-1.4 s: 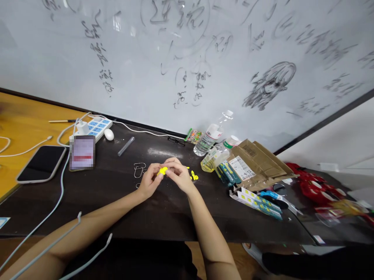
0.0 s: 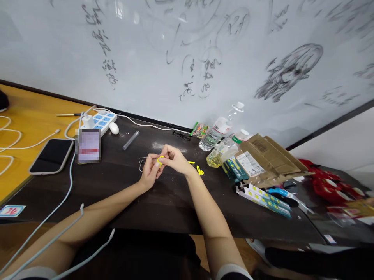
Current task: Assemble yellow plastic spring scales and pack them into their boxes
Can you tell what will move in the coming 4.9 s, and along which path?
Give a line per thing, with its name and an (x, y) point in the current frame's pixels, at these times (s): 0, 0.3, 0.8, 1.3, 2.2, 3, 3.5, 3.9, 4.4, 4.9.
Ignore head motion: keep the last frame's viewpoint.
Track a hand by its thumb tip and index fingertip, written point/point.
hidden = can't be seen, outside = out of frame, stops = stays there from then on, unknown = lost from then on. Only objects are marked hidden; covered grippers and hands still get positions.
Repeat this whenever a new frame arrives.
yellow plastic spring scale: (160, 162) (159, 162) (168, 165) (168, 168) (168, 170) (167, 170) (167, 170) (168, 172) (173, 169) (175, 168)
left hand: (158, 163)/(158, 160) (157, 163)/(158, 160) (166, 168)/(167, 164) unknown
right hand: (159, 160)/(162, 158) (160, 160)/(160, 158) (170, 164)/(169, 163) (168, 169)/(172, 167) (172, 167)/(171, 166) (169, 168)/(174, 169) (170, 170)/(169, 167) (170, 170)/(176, 171) (190, 159)/(188, 158) (191, 160)/(189, 156)

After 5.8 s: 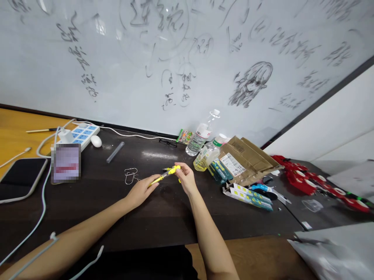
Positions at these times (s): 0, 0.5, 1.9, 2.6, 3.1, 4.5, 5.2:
yellow plastic spring scale: (163, 176) (164, 177) (135, 179) (144, 192) (144, 193) (143, 197) (143, 197)
metal wire loop handle: (130, 178) (130, 178) hidden (158, 180) (157, 181) hidden (157, 172)
left hand: (158, 184)/(162, 177) (158, 184)/(162, 176) (139, 165)/(135, 156) (154, 179)/(153, 175) (156, 182)/(153, 175) (156, 180)/(154, 181) (155, 177)/(151, 179)
right hand: (176, 169)/(175, 165) (177, 169)/(177, 168) (137, 176)/(138, 178) (163, 182)/(164, 178) (158, 178)/(158, 179) (158, 181)/(156, 183) (156, 178)/(158, 178)

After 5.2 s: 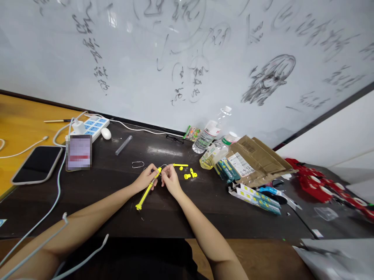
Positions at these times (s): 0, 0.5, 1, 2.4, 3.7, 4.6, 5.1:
yellow plastic spring scale: (148, 189) (146, 186) (145, 183) (148, 189) (158, 181) (154, 197) (156, 200)
left hand: (161, 171)/(157, 173) (159, 170)/(158, 176) (157, 173)/(160, 175) (161, 175)/(163, 181) (167, 181)/(165, 183) (168, 181)/(169, 190) (169, 183)/(169, 193)
right hand: (162, 172)/(164, 172) (162, 171)/(164, 176) (162, 174)/(164, 177) (167, 172)/(163, 165) (166, 175)/(167, 174) (169, 168)/(167, 177) unknown

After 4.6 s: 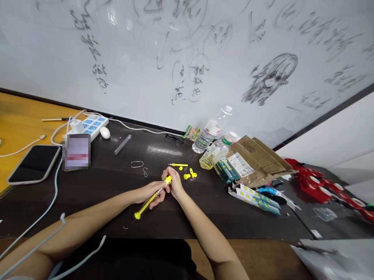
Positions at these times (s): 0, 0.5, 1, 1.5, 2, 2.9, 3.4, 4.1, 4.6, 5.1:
yellow plastic spring scale: (153, 198) (155, 201) (165, 189) (168, 176) (172, 169) (178, 168) (191, 166) (196, 164) (164, 172) (170, 171)
left hand: (168, 182)/(168, 191) (168, 183)/(169, 194) (169, 185)/(172, 193) (166, 181)/(172, 181) (168, 180)/(171, 180) (168, 182)/(168, 183) (166, 190)/(163, 195) (166, 191)/(164, 197) (165, 182)/(166, 177) (163, 181)/(166, 175)

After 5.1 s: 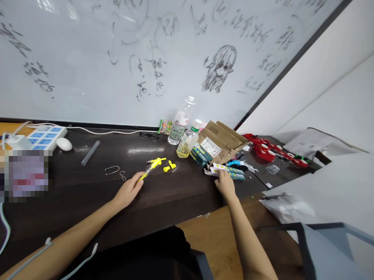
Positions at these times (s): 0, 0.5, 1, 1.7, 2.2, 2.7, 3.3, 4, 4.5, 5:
yellow plastic spring scale: (148, 170) (154, 181) (151, 182) (146, 177) (144, 197) (156, 195) (144, 177) hidden hidden hidden
long teal and white scale box: (229, 174) (216, 185) (163, 187) (178, 198) (187, 193) (175, 197) (151, 180) (148, 178) (148, 178) (156, 180)
left hand: (143, 181)/(145, 175) (148, 188)/(151, 180) (146, 194)/(148, 184) (141, 191)/(144, 184) (136, 204)/(143, 196) (149, 197)/(159, 188) (136, 174)/(134, 169) (144, 178)/(144, 175) (143, 177)/(145, 177) (146, 181)/(153, 166)
right hand: (219, 178)/(218, 171) (204, 182)/(204, 178) (159, 190)/(155, 180) (153, 192)/(156, 178) (164, 199)/(162, 188) (150, 204)/(150, 190) (143, 185)/(150, 169) (139, 185)/(146, 166) (139, 183)/(146, 167) (152, 183)/(155, 170)

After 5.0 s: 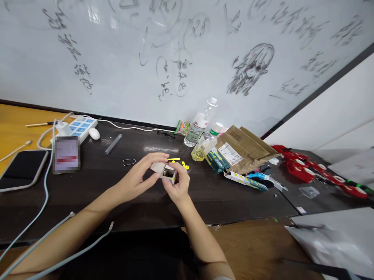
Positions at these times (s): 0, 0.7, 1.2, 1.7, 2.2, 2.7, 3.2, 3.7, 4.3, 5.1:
long teal and white scale box: (168, 174) (163, 175) (164, 175) (163, 176) (165, 183) (224, 155) (216, 159) stops
yellow rod with metal spring: (173, 159) (173, 159) (173, 159) (173, 159) (173, 159) (173, 159) (173, 159) (166, 160) (154, 167) (151, 166)
left hand: (159, 175)/(167, 161) (163, 172)/(169, 166) (160, 173)/(171, 159) (167, 182)/(169, 158) (149, 172)/(152, 163) (139, 163)/(143, 160) (140, 164)/(144, 161) (131, 159)/(135, 157) (146, 169)/(150, 168) (138, 161)/(143, 158)
right hand: (164, 178)/(168, 166) (156, 179)/(165, 167) (155, 178)/(163, 166) (154, 179)/(162, 166) (174, 197)/(176, 187) (225, 157)/(231, 156) (226, 152)/(230, 149) (168, 162)/(168, 161) (157, 169)/(157, 169) (162, 171)/(165, 171)

